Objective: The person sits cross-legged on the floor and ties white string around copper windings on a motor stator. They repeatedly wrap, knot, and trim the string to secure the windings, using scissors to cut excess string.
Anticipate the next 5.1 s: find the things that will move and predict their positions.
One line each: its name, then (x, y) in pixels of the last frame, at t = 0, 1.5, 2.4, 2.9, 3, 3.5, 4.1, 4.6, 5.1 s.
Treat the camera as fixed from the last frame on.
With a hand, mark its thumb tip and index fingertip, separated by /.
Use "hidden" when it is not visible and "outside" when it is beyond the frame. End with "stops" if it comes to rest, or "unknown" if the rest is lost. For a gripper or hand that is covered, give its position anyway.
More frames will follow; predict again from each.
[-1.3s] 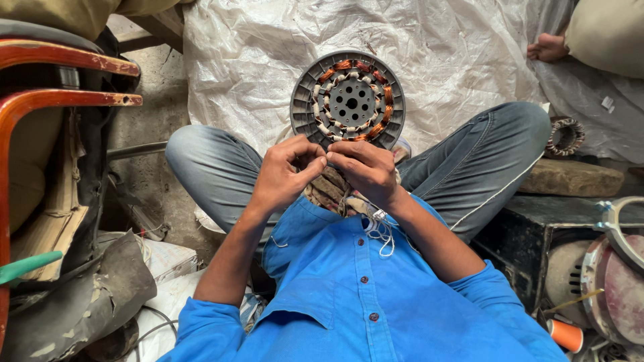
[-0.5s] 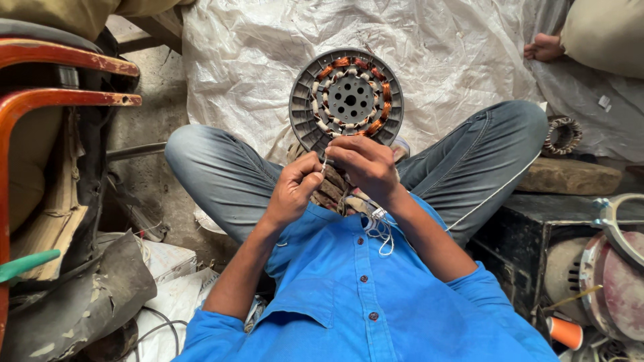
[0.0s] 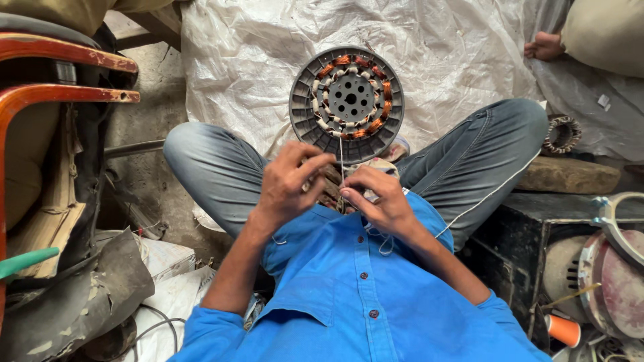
white string: (374, 223) (378, 221) (384, 222) (385, 231) stops
left hand: (323, 175)/(332, 160) (341, 165)/(350, 157) (343, 169)/(350, 161) (339, 173)/(344, 165) (340, 173)/(345, 164) (339, 176)/(347, 165) (344, 176)/(349, 166) (344, 177)/(339, 160) (344, 173)/(348, 160)
right hand: (343, 195)/(344, 187) (415, 163)/(402, 180) (404, 193)/(391, 202) (481, 109)/(548, 76) (487, 107)/(553, 74) (473, 116)/(475, 99) (354, 180)/(350, 170) (352, 181)/(354, 167) (357, 168)/(360, 161)

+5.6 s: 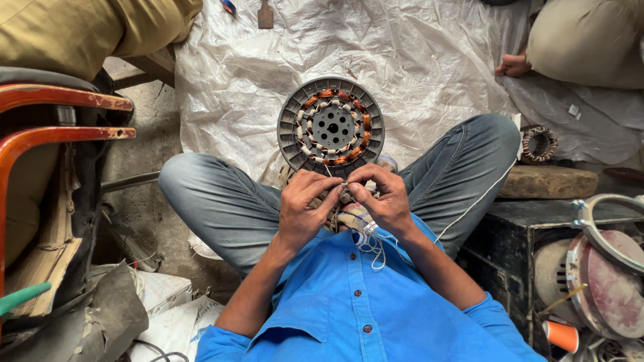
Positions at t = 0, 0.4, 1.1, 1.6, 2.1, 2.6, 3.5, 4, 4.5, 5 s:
metal scissors: hidden hidden (498, 33) (537, 115) (397, 190) (429, 176) (352, 225) (377, 232) (385, 198) (377, 191)
left hand: (340, 191)/(339, 179) (337, 190)/(339, 180) (341, 188)/(340, 182) (339, 182)/(337, 179) (335, 178)/(334, 174) (338, 172)/(337, 166) (309, 161)/(315, 157) (326, 159)/(330, 154) (339, 161)/(341, 157) (345, 168)/(345, 162)
right hand: (351, 187)/(351, 183) (351, 195)/(340, 183) (467, 90)/(459, 74) (510, 108)/(510, 93) (393, 214)/(392, 194) (425, 191)/(417, 165) (362, 240)/(355, 216) (393, 270)/(384, 227) (384, 243)/(395, 189) (374, 239)/(383, 185)

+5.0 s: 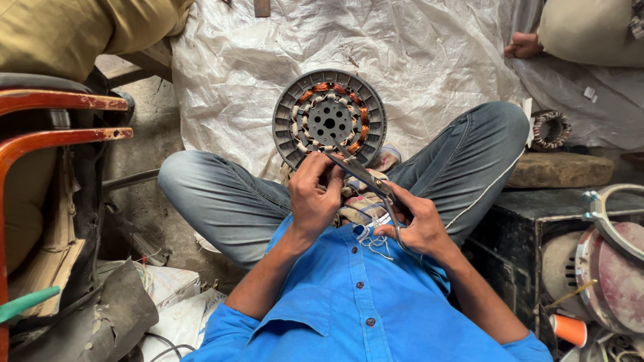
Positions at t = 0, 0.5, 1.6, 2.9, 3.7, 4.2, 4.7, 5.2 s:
metal scissors: (376, 187) (376, 188) (367, 178) (424, 73) (397, 38) (404, 60) stops
white string: (373, 237) (374, 237) (374, 238) (379, 242) (374, 236) (362, 223) (384, 223) (398, 207)
left hand: (341, 165)/(340, 160) (343, 168)/(341, 162) (340, 170)/(341, 159) (330, 197)/(329, 190) (337, 198)/(335, 191) (329, 201)/(330, 189) (319, 203)/(312, 196) (310, 221)/(309, 206)
right hand: (373, 235)/(382, 180) (374, 234)/(384, 183) (362, 232)/(373, 169) (415, 92)/(431, 64) (394, 33)/(391, 38) (330, 226)/(326, 210) (419, 201)/(408, 202) (424, 176)/(419, 173)

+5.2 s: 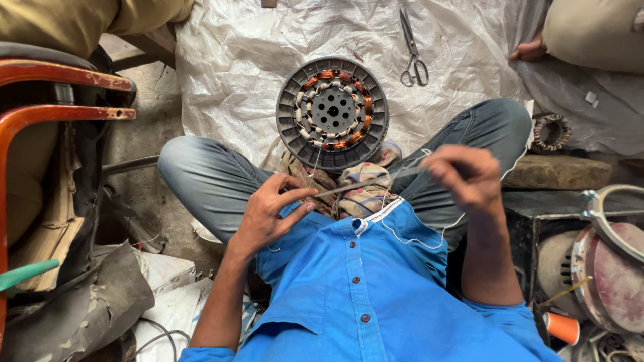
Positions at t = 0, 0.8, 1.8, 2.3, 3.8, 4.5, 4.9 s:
white string: (402, 196) (357, 224) (333, 186) (331, 184) (338, 159) (317, 149) (318, 159)
left hand: (313, 208)/(313, 193) (314, 158)/(326, 143) (319, 155)/(335, 141) (324, 151)/(329, 138) (248, 158)/(226, 136) (232, 145)/(196, 124) (271, 153)/(279, 152)
right hand: (430, 166)/(425, 163) (310, 190)/(318, 182) (327, 206)/(323, 194) (327, 212)/(326, 203) (372, 166)/(370, 158) (371, 170)/(366, 162) (353, 180)/(347, 164)

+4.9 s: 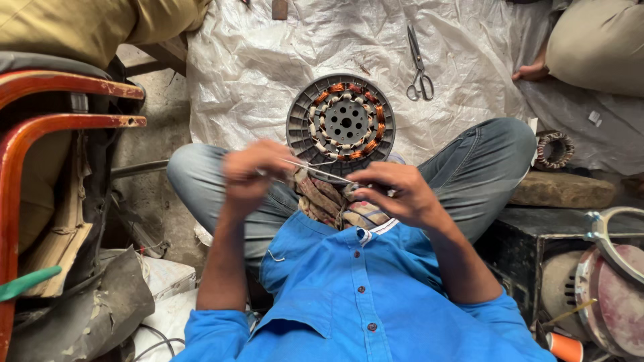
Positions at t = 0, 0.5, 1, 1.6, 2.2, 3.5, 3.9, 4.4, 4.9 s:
white string: (324, 173) (422, 187) (328, 145) (321, 167) (354, 207) (353, 176) (348, 172) (344, 159) (346, 159)
left hand: (278, 165)/(286, 165) (347, 224)/(346, 178) (276, 149)/(267, 136) (214, 160)/(232, 161) (315, 167)/(311, 153) (344, 188)/(347, 175) (327, 175)/(334, 172) (322, 169)/(328, 165) (331, 171)/(338, 169)
right hand: (358, 194)/(353, 178) (352, 204)/(353, 195) (381, 176)/(380, 166) (402, 165)/(399, 158) (365, 174)/(359, 168) (366, 169)/(367, 159) (366, 175)/(372, 167) (360, 166)/(362, 155) (361, 165)/(367, 156)

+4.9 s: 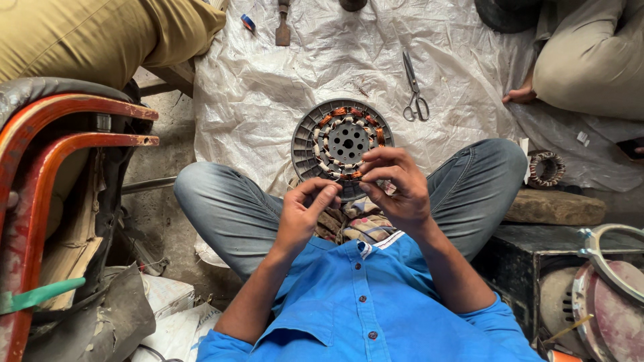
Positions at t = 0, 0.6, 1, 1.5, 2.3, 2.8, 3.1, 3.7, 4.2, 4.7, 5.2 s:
white string: (347, 179) (343, 175) (342, 175) (341, 177) (341, 177) (341, 178) (341, 183) (337, 218) (332, 183) (390, 185) (345, 208)
left hand: (333, 190)/(339, 188) (336, 188)/(327, 178) (336, 188)/(330, 183) (335, 187)/(328, 183) (334, 184)/(327, 181) (340, 194)/(341, 184) (345, 210)/(340, 205) (361, 274)/(367, 258) (331, 215)/(342, 205) (317, 200)/(334, 196) (323, 197)/(334, 194)
right hand: (362, 184)/(368, 177) (364, 166)/(371, 166) (364, 166)/(369, 166) (370, 165)/(371, 163) (368, 167)/(371, 167) (358, 167)/(359, 158) (357, 180)/(361, 157) (349, 252)/(342, 244) (369, 243)/(364, 228) (450, 161)/(477, 150) (349, 226)/(350, 223)

